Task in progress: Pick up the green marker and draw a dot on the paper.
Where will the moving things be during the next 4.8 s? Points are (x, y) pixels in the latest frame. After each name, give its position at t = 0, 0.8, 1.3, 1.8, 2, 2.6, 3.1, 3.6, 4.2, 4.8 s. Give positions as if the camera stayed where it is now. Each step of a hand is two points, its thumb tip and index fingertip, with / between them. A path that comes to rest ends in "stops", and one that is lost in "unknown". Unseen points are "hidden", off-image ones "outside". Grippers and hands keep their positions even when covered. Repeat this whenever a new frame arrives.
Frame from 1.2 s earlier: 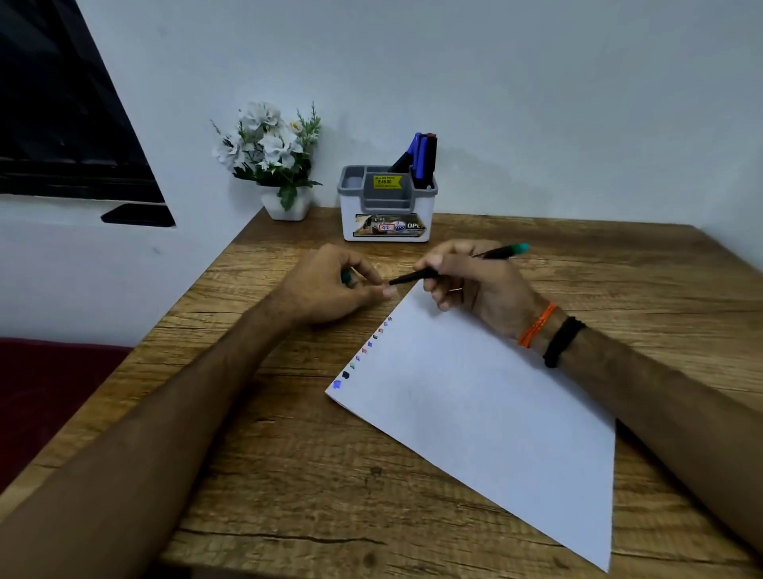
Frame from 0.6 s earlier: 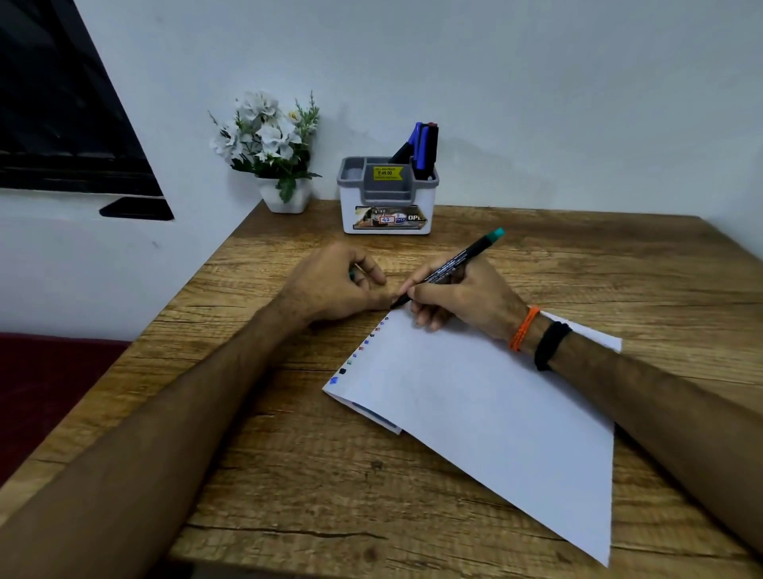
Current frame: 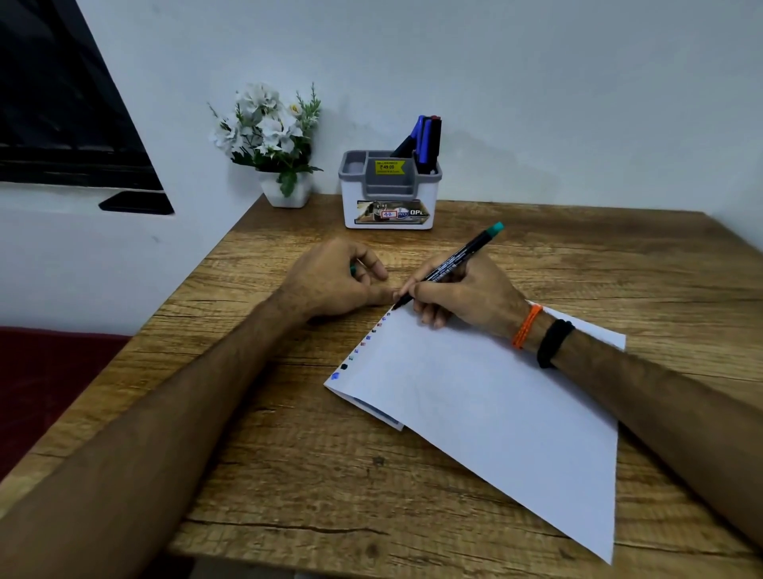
black marker with green end: (449, 265) (449, 264) (450, 264) (459, 256) (462, 251) (462, 247) (452, 248) (439, 253) (422, 256) (415, 245)
green marker cap: (354, 269) (353, 268) (354, 269) (353, 268) (353, 268) (369, 254) (372, 253) (370, 249) (368, 244) (362, 222)
left hand: (404, 292)/(383, 279) (402, 293)/(383, 280) (403, 292)/(384, 278) (404, 294)/(383, 280) (405, 293)/(384, 280) (367, 268)/(376, 256) (375, 255)/(393, 250) (378, 250)/(391, 246) (371, 220)/(377, 247) (366, 203)/(371, 217)
right hand: (413, 289)/(404, 294) (413, 288)/(403, 293) (415, 287)/(403, 293) (421, 276)/(411, 281) (422, 268)/(416, 267) (447, 241)/(416, 244) (439, 242)/(424, 242) (439, 235)/(415, 241) (414, 255)/(416, 255) (408, 253)/(409, 238)

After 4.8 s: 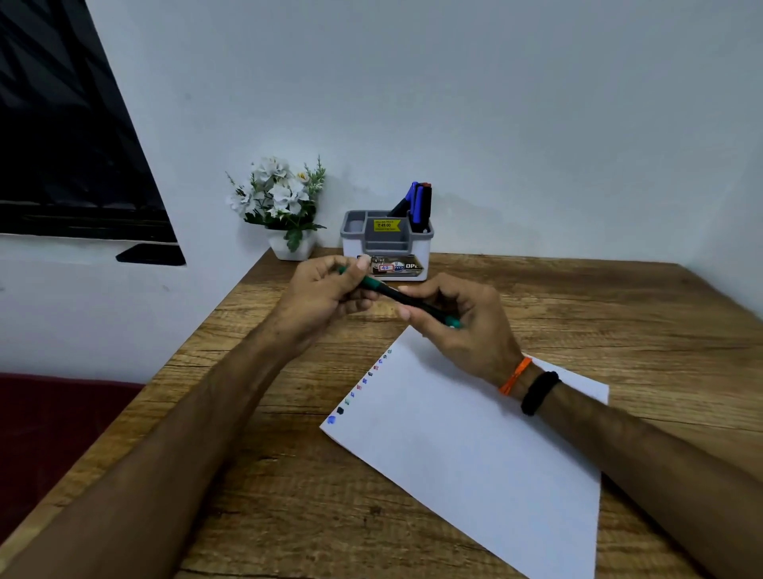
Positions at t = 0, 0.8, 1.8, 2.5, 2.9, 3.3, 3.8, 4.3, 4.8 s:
black marker with green end: (409, 300) (389, 304) (424, 172) (417, 196) (428, 210) hidden hidden hidden hidden
green marker cap: (361, 278) (387, 252) (428, 133) (416, 166) (429, 191) hidden hidden hidden hidden
white paper with colored dots: (476, 444) (476, 444) (476, 444) (476, 444) (476, 444) (476, 444) (476, 444) (476, 444) (483, 398)
left hand: (365, 262)/(369, 274) (403, 275)/(384, 262) (386, 310)/(368, 292) (386, 309)/(368, 292) (386, 310)/(369, 293) (386, 310)/(369, 294) (386, 311)/(368, 294) (410, 315)/(410, 299) (421, 340)/(407, 322)
right hand: (403, 307)/(403, 293) (369, 316)/(381, 213) (409, 186)/(429, 108) (406, 201)/(416, 146) (408, 203)/(416, 189) (408, 204)/(419, 182) (415, 219)/(424, 187) (439, 319)/(445, 306) (438, 345)/(436, 323)

